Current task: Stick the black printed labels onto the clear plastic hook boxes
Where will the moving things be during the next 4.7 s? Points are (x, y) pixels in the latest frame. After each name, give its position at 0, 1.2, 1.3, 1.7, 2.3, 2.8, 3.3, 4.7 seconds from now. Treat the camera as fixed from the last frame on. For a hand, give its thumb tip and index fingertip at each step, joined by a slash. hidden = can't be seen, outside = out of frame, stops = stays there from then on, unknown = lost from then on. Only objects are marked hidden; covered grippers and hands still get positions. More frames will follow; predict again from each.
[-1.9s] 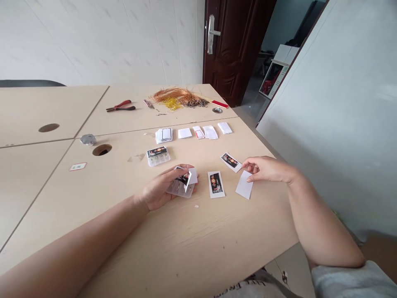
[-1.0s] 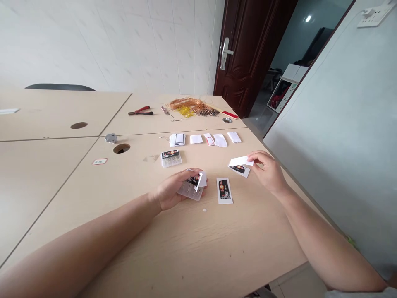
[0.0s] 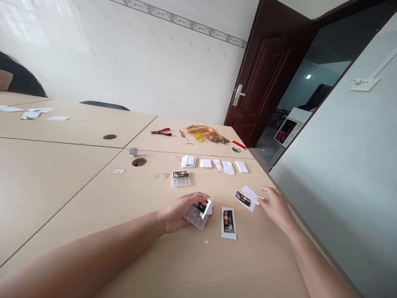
black printed label on white backing: (228, 223) (232, 208) stops
right hand: (254, 191)/(256, 187) (233, 212)/(234, 212) (231, 212)/(233, 212) (237, 205)/(237, 203) (244, 205)/(243, 201) (244, 204)/(244, 199) (237, 218)/(235, 208) (252, 200)/(252, 197)

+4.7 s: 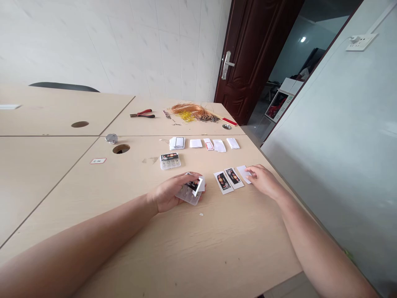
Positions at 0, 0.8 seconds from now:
right hand: (243, 174)/(243, 170) (224, 191)/(222, 183)

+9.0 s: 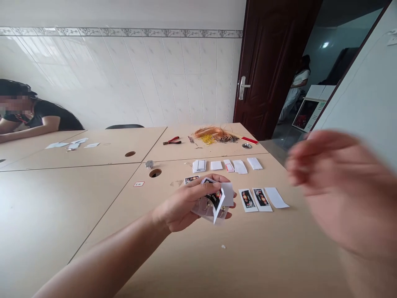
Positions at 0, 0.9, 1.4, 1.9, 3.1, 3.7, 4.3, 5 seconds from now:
clear plastic hook box: (210, 205) (211, 190) (209, 193) (212, 197) (219, 200) (218, 199) (218, 201) (216, 203)
black printed label with peeling backing: (216, 199) (217, 187) (219, 194) (225, 204) (227, 204) (226, 202) (228, 206) (230, 209)
left hand: (223, 183)/(226, 183) (223, 172)/(225, 177) (224, 179)/(225, 178) (227, 188)/(227, 185) (226, 195)/(228, 185) (227, 194)/(231, 185) (228, 199)/(232, 191) (227, 197)/(233, 193)

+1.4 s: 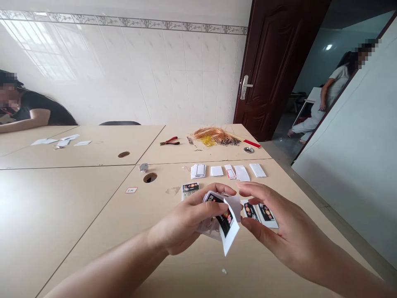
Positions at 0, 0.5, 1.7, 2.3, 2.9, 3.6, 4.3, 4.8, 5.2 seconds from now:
clear plastic hook box: (213, 218) (217, 227) (225, 227) (224, 226) (224, 230) (223, 234) (219, 240) (221, 239) (220, 234)
black printed label with peeling backing: (225, 220) (234, 238) (235, 233) (234, 231) (238, 239) (240, 244) (238, 240) (239, 242) (237, 238)
left hand: (232, 203)/(232, 196) (238, 219)/(235, 210) (235, 223)/(236, 207) (235, 222)/(240, 208) (237, 230)/(242, 217) (237, 230)/(243, 221) (221, 190)/(243, 216) (236, 218)/(241, 220) (236, 219)/(240, 217)
right hand: (242, 218)/(233, 189) (231, 226)/(224, 202) (234, 226)/(242, 249) (236, 224)/(237, 221) (239, 227)/(237, 237) (240, 233)/(233, 238) (241, 228)/(230, 230) (239, 231)/(231, 235) (241, 228)/(236, 235)

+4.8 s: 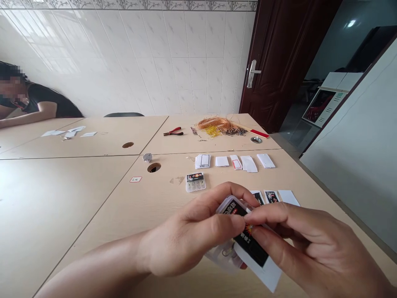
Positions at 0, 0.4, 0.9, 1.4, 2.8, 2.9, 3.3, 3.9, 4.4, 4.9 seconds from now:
clear plastic hook box: (228, 233) (227, 228) (228, 227) (227, 226) (226, 224) (225, 224) (223, 222) stops
black printed label with peeling backing: (249, 238) (247, 233) (247, 232) (247, 232) (242, 225) (241, 225) (237, 222) (236, 221) (234, 219) (233, 219)
left hand: (247, 211)/(252, 212) (246, 212)/(250, 209) (250, 212)/(249, 209) (247, 210)/(249, 207) (249, 211)/(250, 208) (250, 212)/(249, 208) (246, 229)/(244, 209) (253, 227)/(240, 210) (250, 218)/(238, 207) (250, 224)/(238, 207)
right hand: (249, 225)/(239, 229) (252, 223)/(246, 229) (249, 222)/(251, 228) (256, 223)/(253, 227) (262, 215)/(271, 224) (260, 214)/(273, 227) (266, 212)/(277, 227) (270, 215)/(280, 229) (271, 220)/(277, 232) (263, 219)/(263, 220)

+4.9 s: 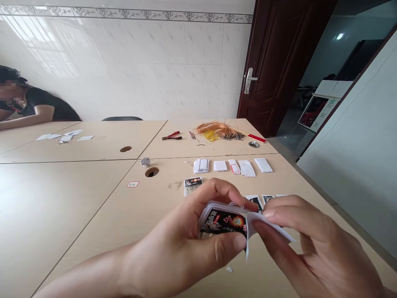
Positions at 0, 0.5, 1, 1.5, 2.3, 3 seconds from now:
clear plastic hook box: (222, 227) (222, 227) (221, 223) (219, 220) (219, 218) (220, 217)
left hand: (252, 229)/(239, 212) (255, 241)/(240, 215) (253, 233)/(240, 215) (251, 226)/(239, 214) (248, 220)/(238, 211) (246, 222)/(238, 213)
right hand: (264, 224)/(264, 224) (268, 234)/(246, 231) (270, 240)/(257, 233) (273, 229)/(258, 230) (267, 220)/(256, 229) (263, 216)/(254, 229)

